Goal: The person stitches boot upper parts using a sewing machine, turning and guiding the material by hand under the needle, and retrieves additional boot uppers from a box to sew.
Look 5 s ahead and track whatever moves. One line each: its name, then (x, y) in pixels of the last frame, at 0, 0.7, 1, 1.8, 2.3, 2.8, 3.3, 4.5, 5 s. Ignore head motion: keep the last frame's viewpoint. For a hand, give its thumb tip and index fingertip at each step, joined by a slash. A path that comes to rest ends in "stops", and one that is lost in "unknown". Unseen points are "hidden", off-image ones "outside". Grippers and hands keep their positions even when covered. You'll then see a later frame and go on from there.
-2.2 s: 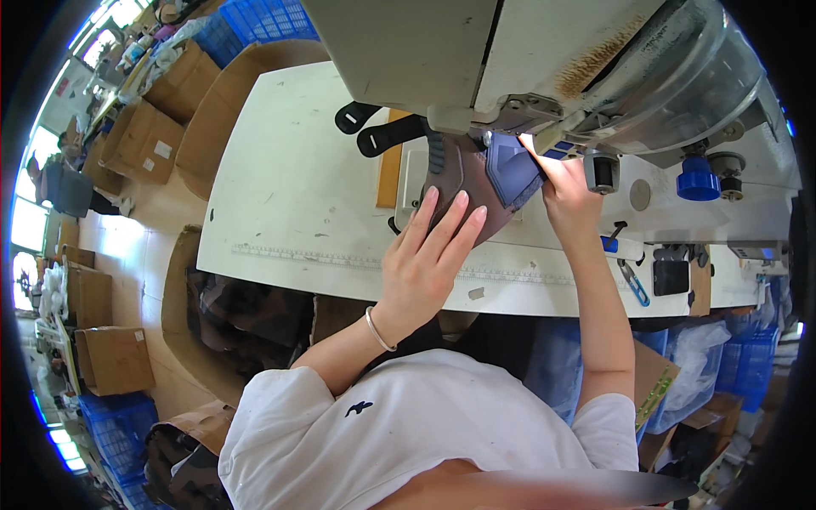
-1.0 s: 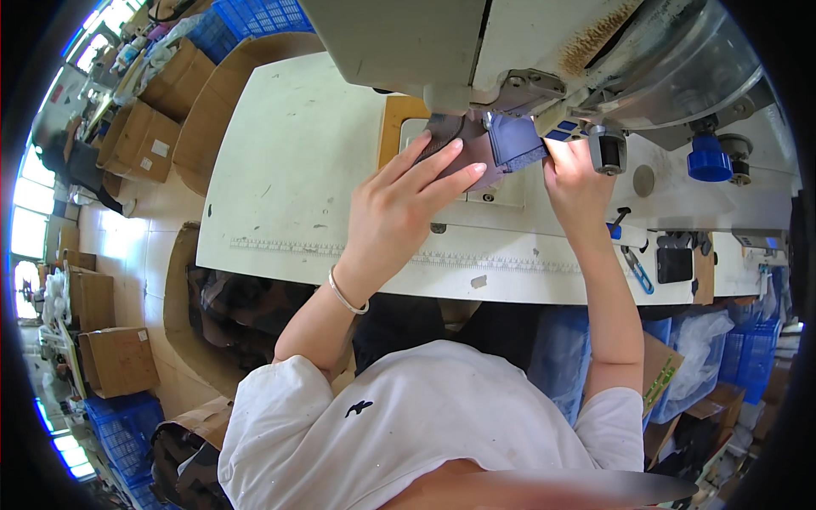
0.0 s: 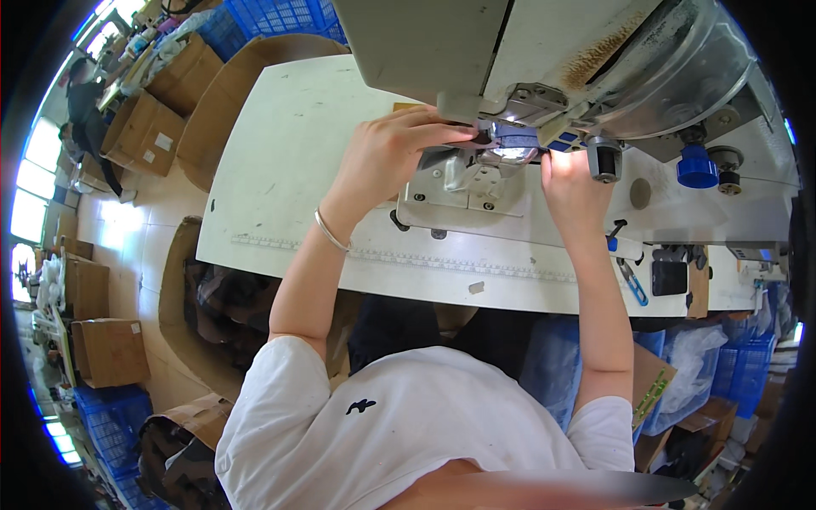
brown and black boot upper: (477, 138) (424, 145) (380, 160) (387, 192) (389, 190) (391, 184) (401, 163) (394, 223) (362, 245)
left hand: (422, 141)/(461, 136) (393, 216)/(425, 189) (416, 293)/(419, 248) (363, 220)/(390, 194) (365, 218)/(391, 194) (364, 215)/(390, 189) (362, 204)/(400, 140) (332, 262)/(308, 205) (281, 240)/(276, 217)
right hand: (549, 164)/(560, 147) (458, 183)/(441, 163) (437, 184)/(422, 187) (470, 211)/(453, 210) (474, 216)/(456, 215) (475, 269)/(465, 285) (484, 232)/(481, 259) (460, 243)/(464, 214) (415, 274)/(413, 253)

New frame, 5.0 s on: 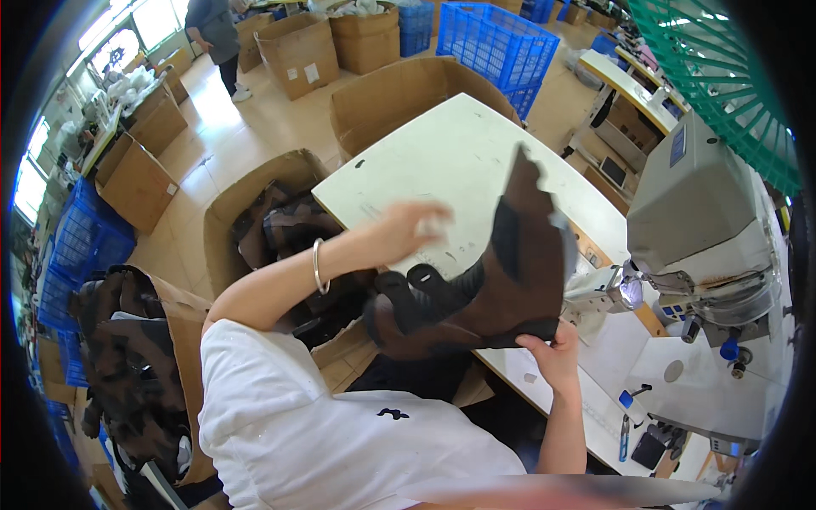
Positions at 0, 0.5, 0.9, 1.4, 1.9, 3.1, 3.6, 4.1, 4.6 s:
brown and black boot upper: (491, 293) (463, 347) (520, 309) (525, 272) (529, 272) (562, 239) (582, 237) (522, 152) (409, 93)
left hand: (436, 243)/(442, 223) (468, 313)/(469, 316) (554, 270)/(576, 252) (491, 301)/(533, 302) (495, 302)/(534, 301) (547, 246)/(577, 241) (558, 246)/(593, 231) (485, 154)/(506, 131) (286, 260)/(273, 265)
right hand: (514, 340)/(523, 324) (493, 355)/(519, 359) (572, 315)/(564, 311) (603, 303)/(594, 296) (605, 301)/(595, 293) (591, 317)/(591, 309) (570, 341)/(567, 333) stops

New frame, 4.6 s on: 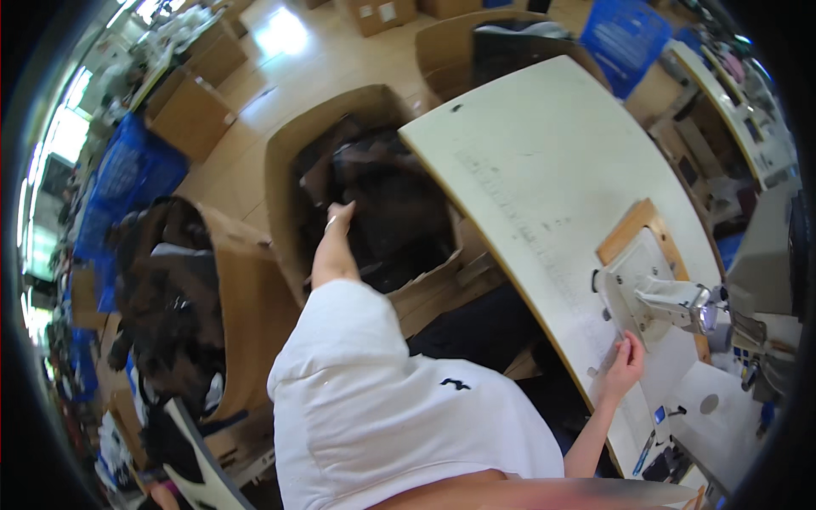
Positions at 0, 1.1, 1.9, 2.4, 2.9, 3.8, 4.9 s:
brown and black boot upper: hidden (367, 80) (586, 229) (519, 251) (547, 332) (607, 325) (592, 330)
left hand: (355, 202)/(339, 207) (389, 146)/(398, 135) (524, 347)/(540, 341) (504, 192)/(496, 187) (558, 341)/(559, 318) (679, 292)/(679, 272) (690, 301)/(686, 288)
right hand: (627, 341)/(625, 335) (613, 339)/(612, 332) (583, 309)/(588, 295) (510, 354)/(509, 346) (577, 375)/(605, 337) (678, 327)/(687, 325) (666, 311)/(674, 305)

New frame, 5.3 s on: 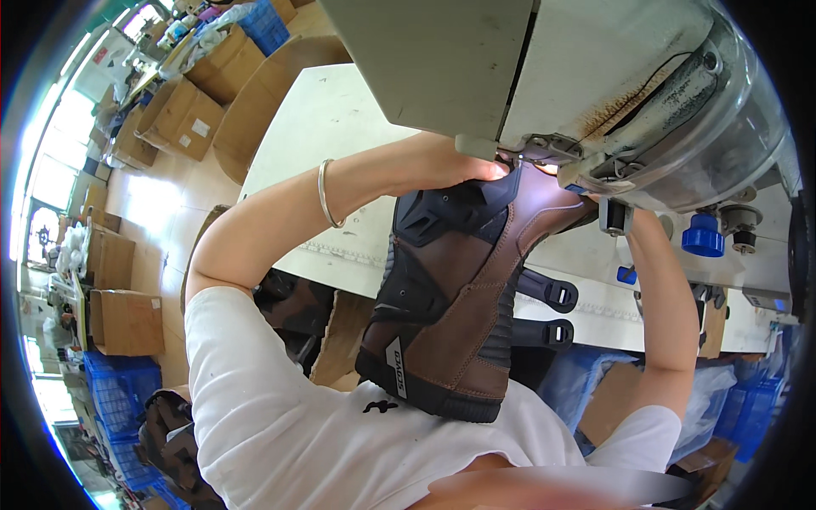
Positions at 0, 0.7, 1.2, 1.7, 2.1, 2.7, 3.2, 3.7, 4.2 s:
brown and black boot upper: (459, 280) (467, 278) (481, 268) (491, 272) (478, 269) (475, 264) (474, 258) (483, 258) (505, 267)
left hand: (504, 173)/(506, 158) (507, 173)/(506, 153) (506, 171)/(510, 146) (495, 181)/(508, 185) (498, 190)/(512, 166) (493, 180)/(509, 155) (492, 165)/(506, 145) (490, 166)/(500, 145) (496, 158)/(504, 158)
right hand: (541, 180)/(551, 165) (560, 180)/(569, 162) (588, 204)/(599, 183) (509, 374)/(536, 325) (503, 360)/(513, 329) (490, 358)/(500, 329) (485, 351)/(503, 312) (500, 340)/(515, 303) (547, 323)/(558, 292)

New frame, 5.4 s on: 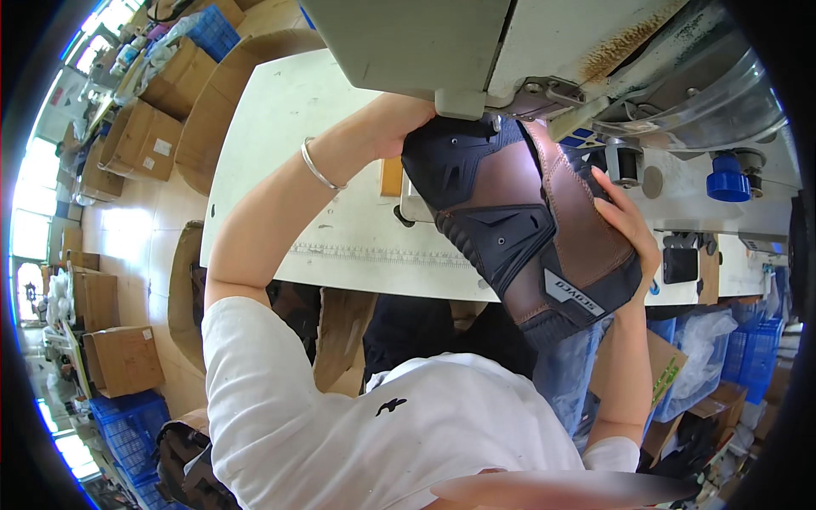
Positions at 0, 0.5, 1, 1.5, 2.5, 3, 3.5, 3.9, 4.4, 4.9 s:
brown and black boot upper: (523, 210) (532, 206) (537, 200) (541, 198) (537, 171) (537, 167) (535, 164) (491, 162) (480, 179) (475, 169)
left hand: (472, 100)/(478, 98) (469, 82)/(481, 94) (468, 76)/(486, 96) (470, 77)/(487, 94) (445, 115)/(463, 120) (446, 121)/(463, 122) (444, 119)/(461, 119) (402, 166)/(401, 181) (470, 160)/(464, 135) (466, 148)/(457, 133)
right hand: (593, 234)/(591, 204) (606, 214)/(601, 181) (614, 206)/(611, 162) (650, 289)/(666, 248) (631, 207)/(622, 190) (639, 187)/(628, 175) (641, 178)/(628, 166) (576, 94)/(571, 91) (476, 214)/(475, 199) (459, 191)/(460, 184)

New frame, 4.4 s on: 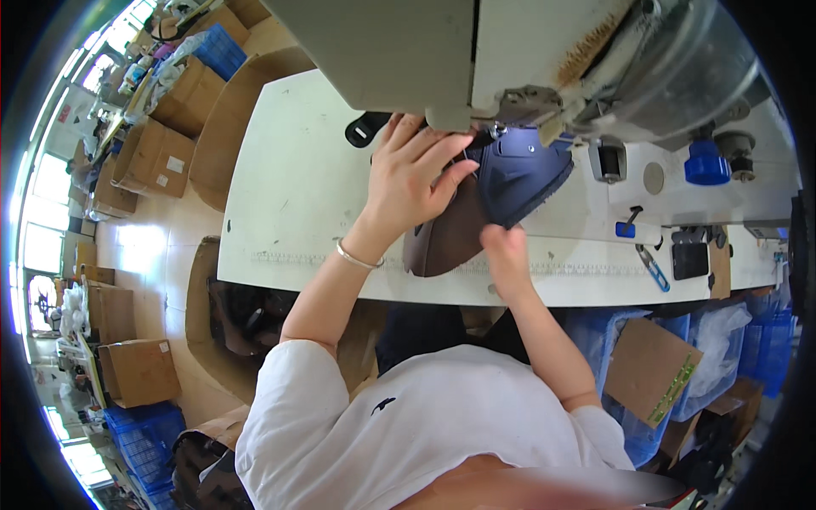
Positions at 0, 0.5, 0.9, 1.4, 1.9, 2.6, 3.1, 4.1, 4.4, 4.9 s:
brown and black boot upper: (485, 185) (478, 176) (447, 168) (448, 173) (447, 168) (480, 174) (490, 169) (487, 162) (488, 160) (491, 155)
left hand: (472, 167)/(465, 143) (468, 156)/(459, 142) (455, 206)/(458, 169) (461, 202)/(458, 174) (444, 189)/(455, 169) (419, 153)/(436, 128) (483, 276)/(491, 210) (476, 237)/(502, 217) (465, 227)/(497, 207) (443, 205)/(479, 184)
right hand: (483, 219)/(482, 205) (464, 198)/(465, 191) (545, 187)/(541, 190) (551, 178)/(549, 181) (549, 178)/(545, 180) (508, 201)/(501, 206) (545, 213)/(548, 203) (565, 162)/(545, 138) (555, 158)/(561, 143) (555, 157)/(560, 146)

